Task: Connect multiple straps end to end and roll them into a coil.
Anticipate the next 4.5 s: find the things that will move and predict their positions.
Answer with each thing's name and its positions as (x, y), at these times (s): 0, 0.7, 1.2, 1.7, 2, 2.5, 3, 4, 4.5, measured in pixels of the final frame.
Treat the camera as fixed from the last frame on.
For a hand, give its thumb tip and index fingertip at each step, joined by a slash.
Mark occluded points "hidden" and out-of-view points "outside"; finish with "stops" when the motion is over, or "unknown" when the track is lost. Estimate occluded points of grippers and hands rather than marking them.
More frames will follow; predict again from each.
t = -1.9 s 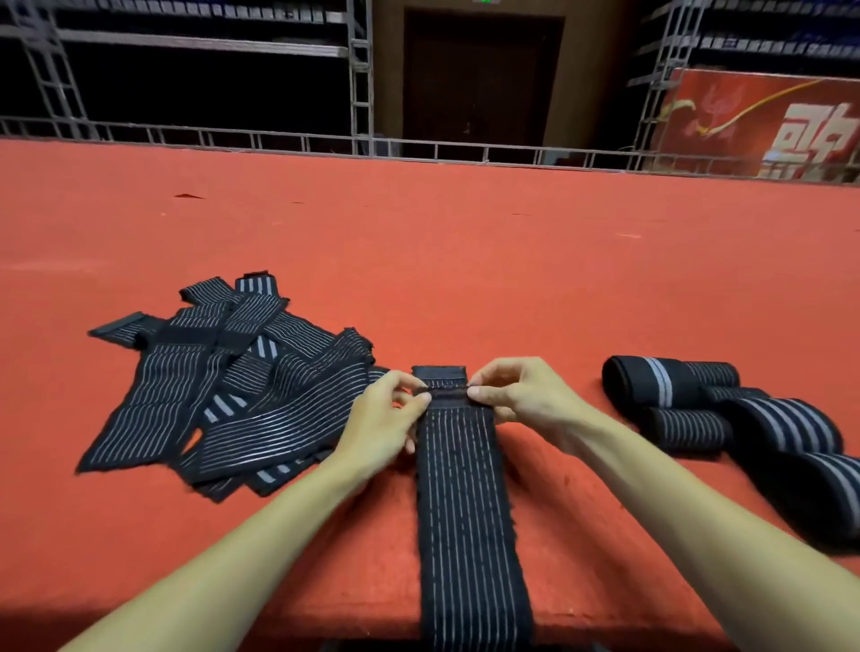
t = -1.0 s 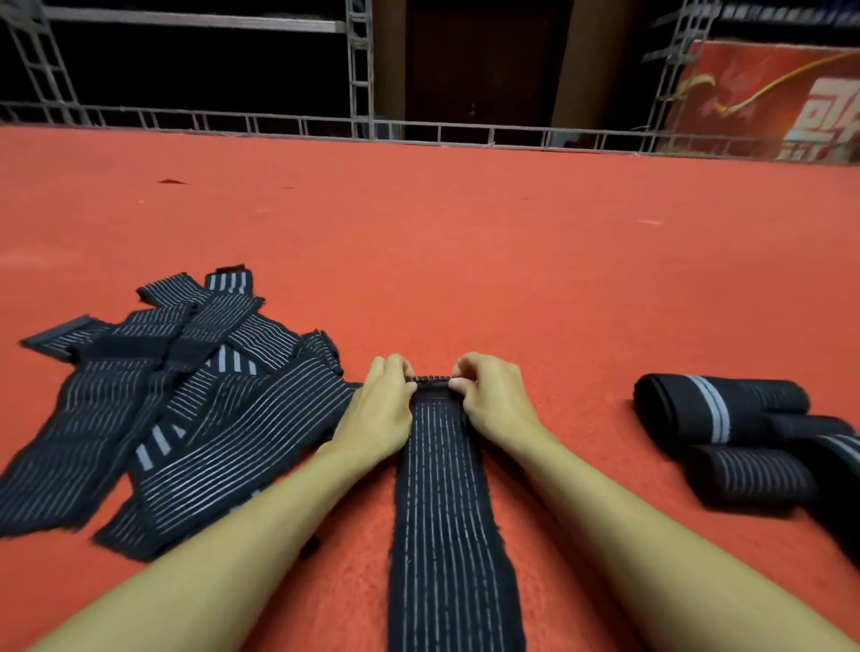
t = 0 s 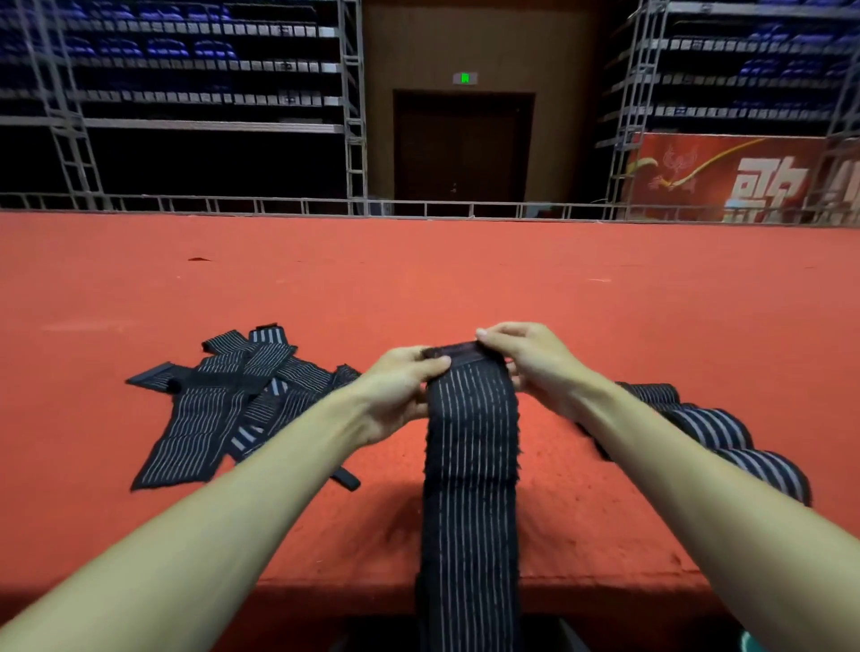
left hand: (453, 361)/(469, 361) (439, 406)/(451, 398) (442, 407)/(447, 397) (443, 400)/(449, 394) (446, 399)/(447, 393) (442, 408)/(449, 400) (436, 391)/(444, 397) (445, 399)/(447, 396) (447, 417)/(448, 388)
right hand: (472, 333)/(473, 347) (458, 396)/(453, 406) (457, 407)/(456, 399) (458, 393)/(452, 405) (456, 409)/(457, 398) (457, 404)/(452, 399) (453, 415)/(456, 403) (454, 419)/(454, 402) (452, 398)/(448, 407)

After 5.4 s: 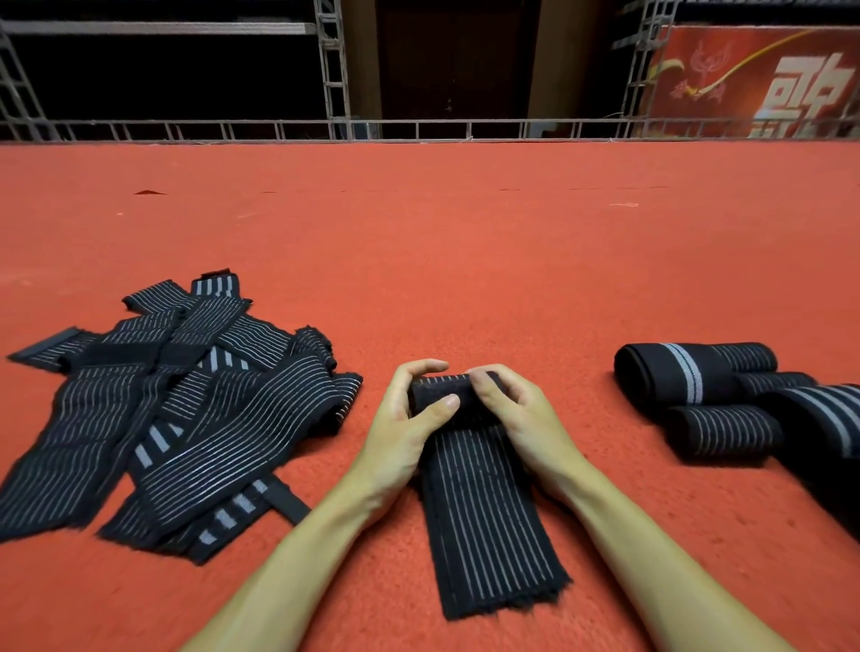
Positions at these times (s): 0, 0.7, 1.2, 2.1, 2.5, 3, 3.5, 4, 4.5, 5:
black pinstriped joined strap: (477, 477) (444, 453) (458, 461) (461, 436) (469, 439) (466, 425) (456, 398) (479, 413) (742, 467) (747, 468)
left hand: (460, 404)/(452, 371) (399, 364)/(401, 363) (441, 420)/(448, 350) (472, 404)/(460, 380) (475, 405)/(460, 354) (472, 411)/(458, 379) (467, 418)/(444, 367) (463, 422)/(462, 397) (718, 495)/(689, 445) (739, 480)/(703, 436)
right hand: (465, 372)/(454, 383) (443, 414)/(435, 400) (462, 373)/(444, 395) (474, 360)/(456, 384) (469, 368)/(463, 393) (480, 392)/(460, 367) (467, 386)/(457, 387) (493, 406)/(483, 394) (766, 487)/(740, 430) (760, 467)/(760, 422)

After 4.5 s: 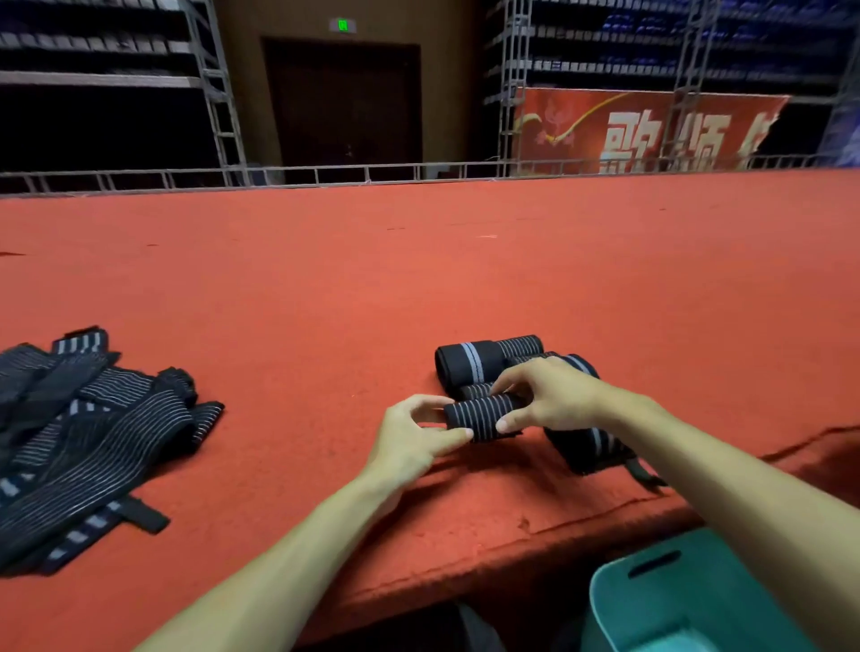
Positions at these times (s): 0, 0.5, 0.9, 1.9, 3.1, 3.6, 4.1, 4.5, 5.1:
black pinstriped joined strap: (481, 417) (496, 421) hidden hidden (514, 419) stops
black pinstriped strap: (87, 468) (87, 468) (87, 468) (111, 467) (311, 451) (332, 453) (351, 466) (343, 432) (308, 411)
black pinstriped strap: hidden hidden hidden (84, 428) (122, 466) (124, 469) (130, 445) (117, 452) (117, 452)
left hand: (467, 439)/(453, 409) (492, 428)/(473, 403) (390, 428)/(405, 409) (49, 476)/(55, 467) (229, 437)/(243, 427) (238, 420)/(260, 403) (197, 432)/(205, 433) (266, 429)/(279, 428) (276, 382)/(322, 363)
right hand: (493, 427)/(488, 393) (508, 418)/(510, 388) (444, 406)/(437, 390) (183, 422)/(168, 428) (340, 397)/(335, 385) (260, 421)/(280, 408) (301, 439)/(320, 429) (310, 378)/(321, 383) (297, 234)/(292, 201)

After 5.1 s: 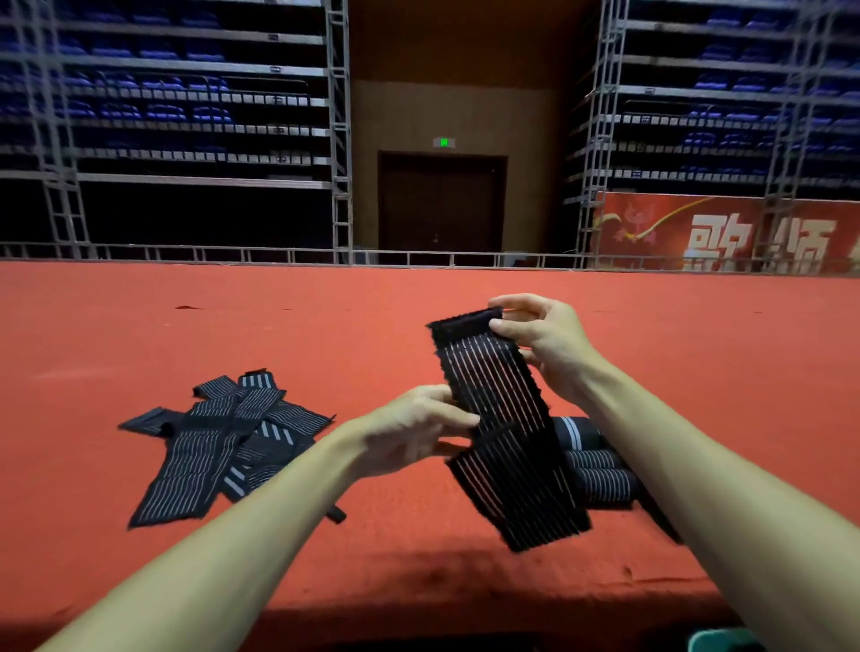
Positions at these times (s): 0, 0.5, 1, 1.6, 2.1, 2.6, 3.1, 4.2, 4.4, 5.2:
black pinstriped strap: (508, 430) (536, 466) (495, 508) (501, 542) (494, 531) stops
black pinstriped strap: (308, 460) (308, 460) (308, 460) (308, 460) (323, 459) (333, 449) (389, 415) (430, 542) (433, 553) (422, 564)
left hand: (482, 412)/(497, 407) (507, 405)/(519, 407) (475, 482)/(460, 449) (450, 481)/(461, 476) (330, 464)/(336, 461) (322, 451)/(326, 437) (401, 411)/(397, 372) (408, 489)/(392, 464) (404, 491)/(402, 466) (439, 478)/(441, 468)
right hand: (491, 327)/(487, 307) (511, 333)/(508, 321) (488, 410)/(490, 406) (471, 450)/(469, 430) (395, 439)/(390, 435) (378, 412)/(378, 412) (425, 330)/(421, 322) (426, 422)/(429, 419) (414, 443)/(419, 437) (476, 423)/(479, 423)

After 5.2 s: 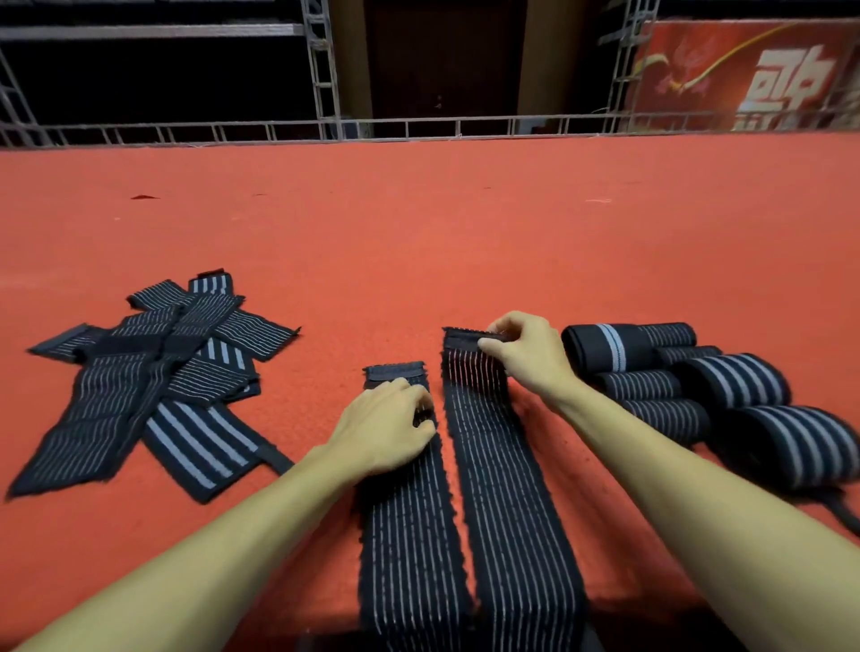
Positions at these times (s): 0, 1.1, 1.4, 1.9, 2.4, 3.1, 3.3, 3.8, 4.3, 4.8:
black pinstriped strap: (511, 484) (415, 522) (413, 494) (419, 476) (409, 467) (396, 501) (409, 480) (421, 463) (417, 448) (416, 456)
black pinstriped strap: (410, 518) (370, 377) (370, 377) (390, 367) (379, 347) outside (415, 639) hidden hidden hidden
left hand: (431, 414)/(433, 397) (386, 414)/(387, 411) (362, 382)/(365, 379) (372, 362)/(374, 363) (377, 354)/(375, 353) (373, 294)/(407, 318) (387, 328)/(400, 339) (401, 354)/(408, 343) (399, 354)/(406, 344) (398, 362)/(407, 351)
right hand: (481, 339)/(486, 339) (431, 382)/(435, 373) (406, 387)/(416, 381) (404, 367)/(412, 365) (401, 343)/(402, 340) (397, 272)/(391, 271) (414, 318)/(415, 328) (422, 331)/(421, 366) (417, 360)/(414, 353) (412, 339)/(405, 359)

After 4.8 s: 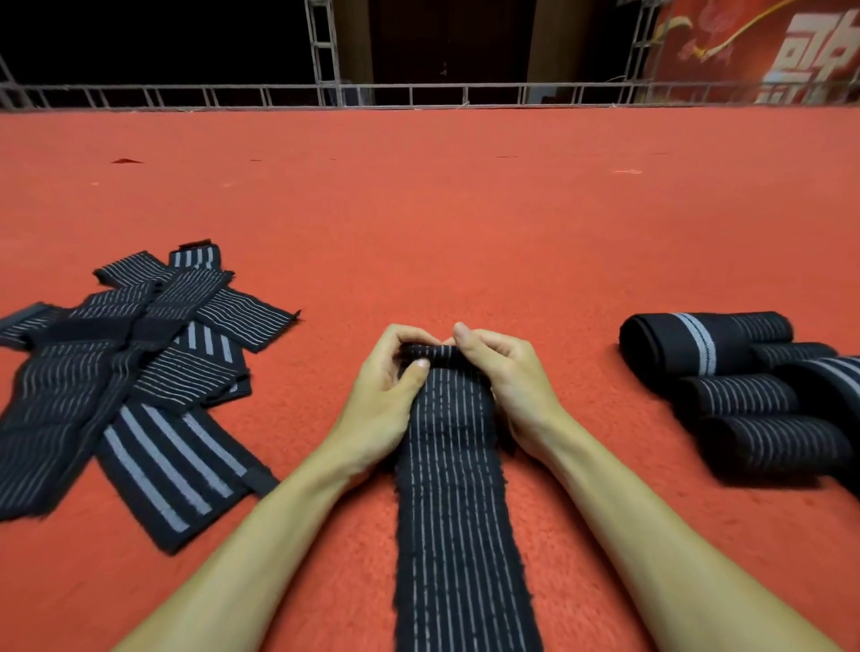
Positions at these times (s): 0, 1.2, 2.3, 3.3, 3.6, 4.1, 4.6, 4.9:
black pinstriped strap: (454, 484) (457, 502) (451, 465) (439, 369) (443, 364) (431, 357) (425, 348) (408, 345)
black pinstriped strap: hidden hidden hidden (472, 539) (466, 499) (451, 475) (446, 466) (436, 459)
left hand: (428, 360)/(441, 346) (424, 365)/(441, 341) (426, 370)/(432, 330) (433, 387)/(439, 339) (432, 357)/(430, 342) (419, 372)/(428, 338) (413, 349)/(415, 331) (393, 344)/(395, 323)
right hand: (448, 330)/(438, 357) (450, 343)/(447, 369) (447, 356)/(444, 349) (444, 361)/(449, 351) (448, 386)/(460, 349) (440, 352)/(437, 347) (430, 382)/(442, 332) (429, 398)/(434, 341)

